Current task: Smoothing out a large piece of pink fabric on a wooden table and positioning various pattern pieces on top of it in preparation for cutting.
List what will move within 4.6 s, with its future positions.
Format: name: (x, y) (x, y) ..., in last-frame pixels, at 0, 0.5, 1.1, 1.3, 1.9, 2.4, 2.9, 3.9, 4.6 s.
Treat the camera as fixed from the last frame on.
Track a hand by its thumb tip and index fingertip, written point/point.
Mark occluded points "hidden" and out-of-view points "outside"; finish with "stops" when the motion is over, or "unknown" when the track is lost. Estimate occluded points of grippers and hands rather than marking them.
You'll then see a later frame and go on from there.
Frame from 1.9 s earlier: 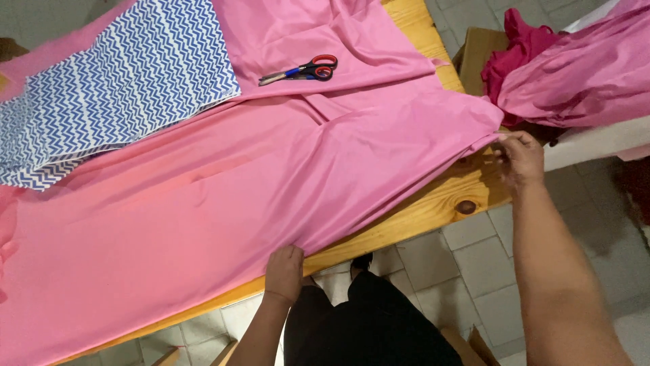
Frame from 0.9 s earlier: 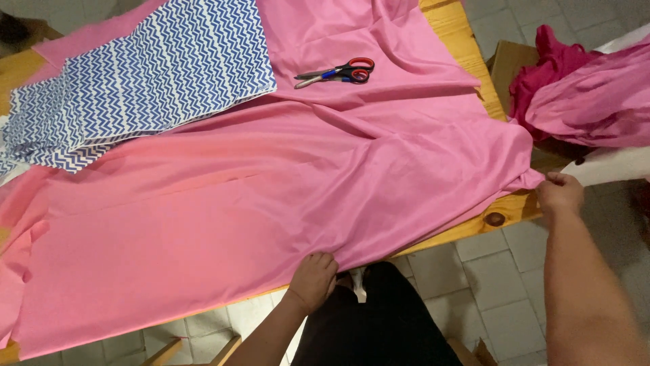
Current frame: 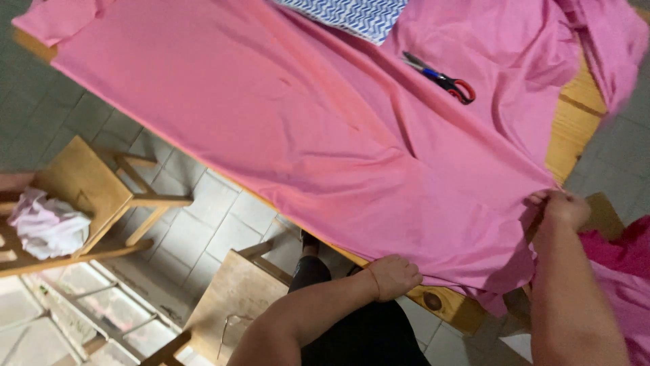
large pink fabric: (315, 107) (324, 114) (321, 108) (311, 99) (310, 97) (309, 98) (317, 107) (312, 111) (319, 120)
left hand: (410, 281)/(414, 280) (413, 275)/(417, 274) (427, 280)/(441, 263) (424, 276)/(427, 271) (430, 288)/(441, 268) (484, 308)/(489, 307) (544, 290)/(538, 293) (400, 297)/(428, 268) (411, 290)/(415, 293)
right hand: (554, 194)/(552, 193) (564, 181)/(558, 179) (528, 198)/(556, 199) (525, 212)/(548, 214) (547, 289)/(550, 302) (492, 275)/(486, 268) (427, 224)/(413, 218) (535, 186)/(564, 168) (555, 186)/(568, 176)

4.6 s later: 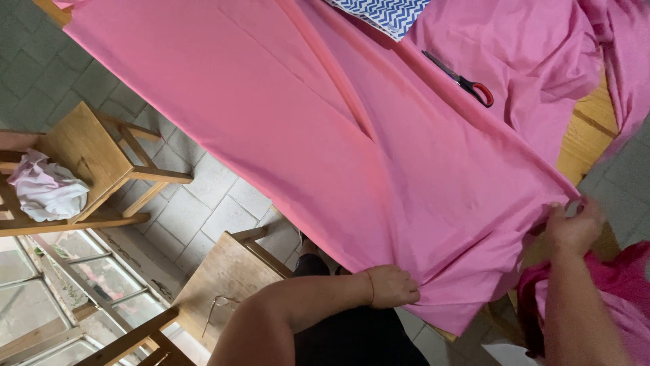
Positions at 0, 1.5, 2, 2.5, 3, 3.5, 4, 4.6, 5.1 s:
large pink fabric: (330, 112) (338, 82) (338, 82) (244, 29) (192, 4) outside (209, 7) (202, 4) (205, 14)
left hand: (406, 293)/(409, 296) (157, 107)/(133, 86) (129, 89)/(105, 83) (82, 20)/(70, 1) outside outside (97, 22)/(86, 21) (77, 31)/(76, 33) (73, 29)/(62, 31)

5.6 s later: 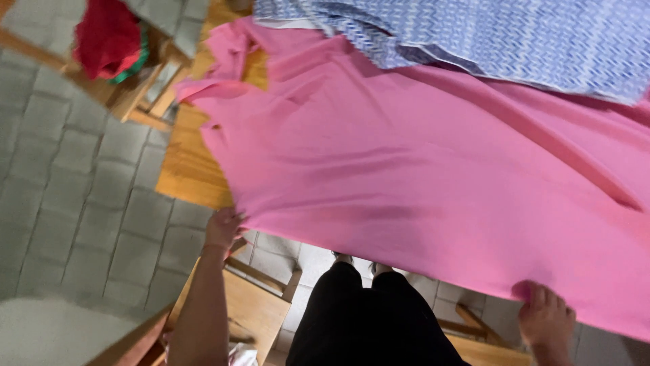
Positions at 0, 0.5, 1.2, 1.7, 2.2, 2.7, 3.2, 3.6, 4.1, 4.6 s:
large pink fabric: (498, 163) (496, 173) (491, 172) (480, 169) (482, 179) (474, 199) (464, 190) (473, 188) (468, 172) (469, 171)
left hand: (248, 216)/(246, 210) (224, 189)/(228, 203) (276, 130)/(289, 103) (286, 121)/(291, 99) (257, 124)/(261, 125) (254, 133)/(261, 133) (284, 94)/(286, 69) (258, 112)/(263, 116) (321, 111)/(316, 92) (385, 113)/(371, 82)
right hand: (528, 300)/(516, 288) (574, 292)/(569, 278) (591, 218)/(591, 206) (609, 219)/(603, 196) outside/(645, 235) outside outside outside outside (647, 163)/outside

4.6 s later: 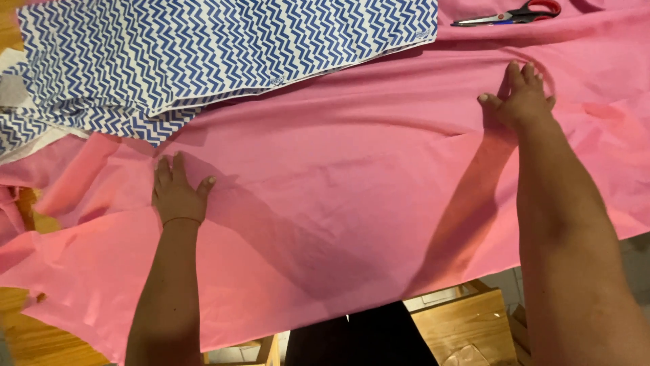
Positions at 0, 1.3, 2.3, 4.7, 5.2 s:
large pink fabric: (350, 163) (378, 143) (305, 178) (340, 175) (358, 176)
left hand: (211, 177)/(178, 154) (243, 147)/(200, 132) (89, 271)/(58, 281) unknown
right hand: (481, 96)/(512, 63) (532, 43)/(555, 13) (367, 292)/(376, 257) (443, 274)/(471, 245) (448, 286)/(473, 251)

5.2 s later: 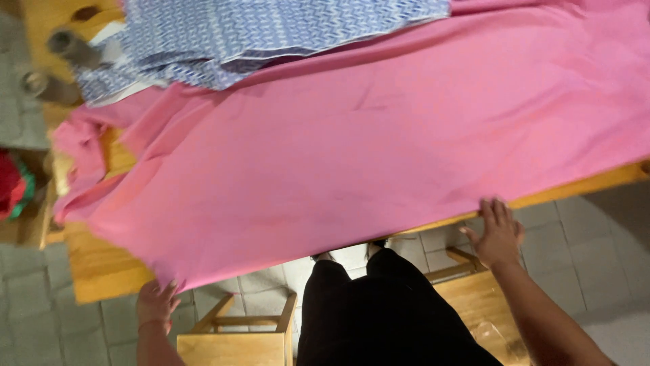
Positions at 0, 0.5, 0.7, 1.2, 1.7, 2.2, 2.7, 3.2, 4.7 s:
large pink fabric: (381, 127) (372, 128) (368, 107) stops
blue and white zigzag bodice pattern piece: (284, 20) (284, 20) (284, 20) (284, 20) (284, 20) outside outside outside (339, 164)
left hand: (178, 279)/(168, 278) (218, 241)/(184, 224) (205, 257)/(169, 240) (181, 172)/(166, 155) (250, 80)/(241, 67) (245, 80)/(236, 65) (254, 65)/(256, 55) (260, 44)/(263, 47) (317, 233)/(317, 230)
right hand: (461, 225)/(482, 194) (410, 210)/(430, 177) (404, 211)/(425, 179) (385, 107)/(395, 91) (373, 39)/(370, 10) (382, 19)/(380, 29) outside/(400, 2) outside/(407, 1) (393, 225)/(396, 192)

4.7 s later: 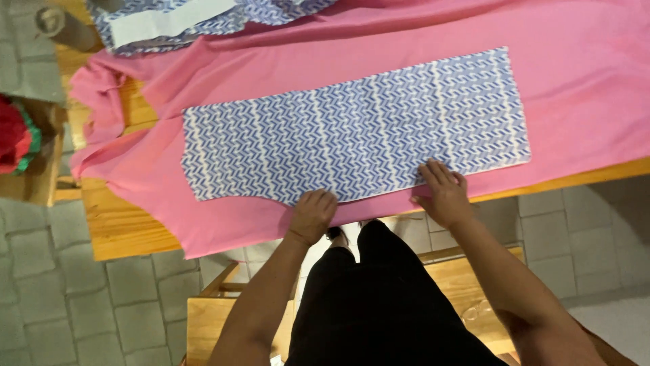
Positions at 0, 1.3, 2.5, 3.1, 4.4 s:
left hand: (336, 203)/(335, 200) (332, 204)/(334, 199) (323, 183)/(285, 160) (262, 200)/(241, 181) (223, 186)/(191, 190)
right hand: (414, 200)/(420, 166) (515, 134)/(524, 124) (475, 140)/(496, 110) (474, 151)/(493, 113) (503, 139)/(518, 135)

